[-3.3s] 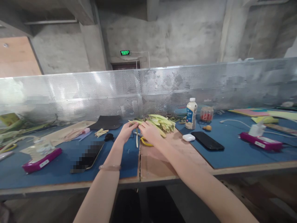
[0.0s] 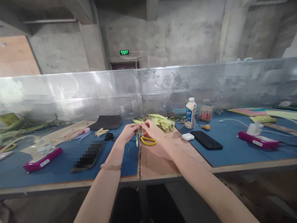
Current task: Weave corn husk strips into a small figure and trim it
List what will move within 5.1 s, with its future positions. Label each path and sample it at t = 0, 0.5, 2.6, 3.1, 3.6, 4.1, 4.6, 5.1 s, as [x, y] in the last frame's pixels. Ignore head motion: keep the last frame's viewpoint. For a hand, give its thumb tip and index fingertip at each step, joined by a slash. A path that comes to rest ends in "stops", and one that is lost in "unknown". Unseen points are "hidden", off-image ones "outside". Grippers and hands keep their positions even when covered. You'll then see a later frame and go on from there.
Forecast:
woven corn husk figure: [140, 129] [140, 128] [145, 129] [147, 133] [148, 144] [147, 148] stops
black string: hidden [140, 130] [143, 130] [146, 134] [148, 139] [149, 143] [148, 146] [148, 146]
left hand: [141, 124]/[143, 123] [140, 122]/[142, 121] [142, 126]/[144, 126] [147, 134]/[150, 132] [148, 145]/[152, 144] [148, 149]/[151, 147] [147, 148]/[148, 142] [146, 148]/[149, 144]

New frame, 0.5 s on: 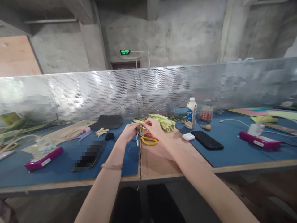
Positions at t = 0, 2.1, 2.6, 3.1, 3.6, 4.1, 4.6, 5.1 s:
woven corn husk figure: [140, 128] [146, 128] [148, 133] [149, 144] [148, 148] stops
black string: [141, 130] [144, 130] [146, 134] [149, 139] [150, 143] [148, 146] stops
left hand: [140, 122]/[143, 121] [143, 126]/[144, 126] [147, 134]/[150, 132] [149, 144]/[153, 143] [149, 149]/[151, 147] [148, 148]/[148, 142] [146, 148]/[150, 144] [146, 146]/[148, 145]

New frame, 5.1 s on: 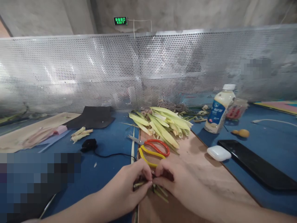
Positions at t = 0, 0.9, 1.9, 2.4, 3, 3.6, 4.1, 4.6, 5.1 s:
woven corn husk figure: [154, 187] [152, 176] [144, 168] [145, 169] [148, 171] [147, 175] [156, 202] stops
black string: [153, 184] [151, 170] [146, 164] [145, 173] [147, 176] [144, 173] [140, 181] stops
left hand: [147, 183]/[151, 183] [149, 170]/[147, 168] [147, 162]/[144, 157] [146, 165]/[148, 161] [150, 167]/[149, 166] [148, 163]/[145, 162] [139, 167]/[148, 175] [149, 171]/[155, 171] [148, 165]/[152, 168]
right hand: [156, 181]/[158, 181] [152, 166]/[158, 170] [152, 171]/[152, 171] [152, 175]/[155, 176] [155, 175]/[155, 178] [157, 172]/[159, 176] [157, 167]/[157, 168] [157, 172]/[157, 173] [155, 177]/[155, 166]

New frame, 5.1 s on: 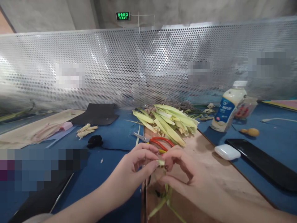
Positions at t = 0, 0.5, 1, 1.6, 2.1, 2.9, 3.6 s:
small folded corn husk piece: [161, 163] [162, 165] [164, 167] stops
left hand: [158, 162]/[162, 165] [161, 164]/[165, 169] [162, 165]/[166, 171] [161, 171]/[170, 173] [164, 168]/[169, 177] [164, 170]/[171, 175] [162, 168]/[170, 172]
right hand: [165, 174]/[165, 163] [168, 168]/[162, 160] [167, 167]/[164, 166] [162, 171]/[157, 168] [167, 169]/[164, 171] [169, 172]/[166, 174] [171, 169]/[168, 174]

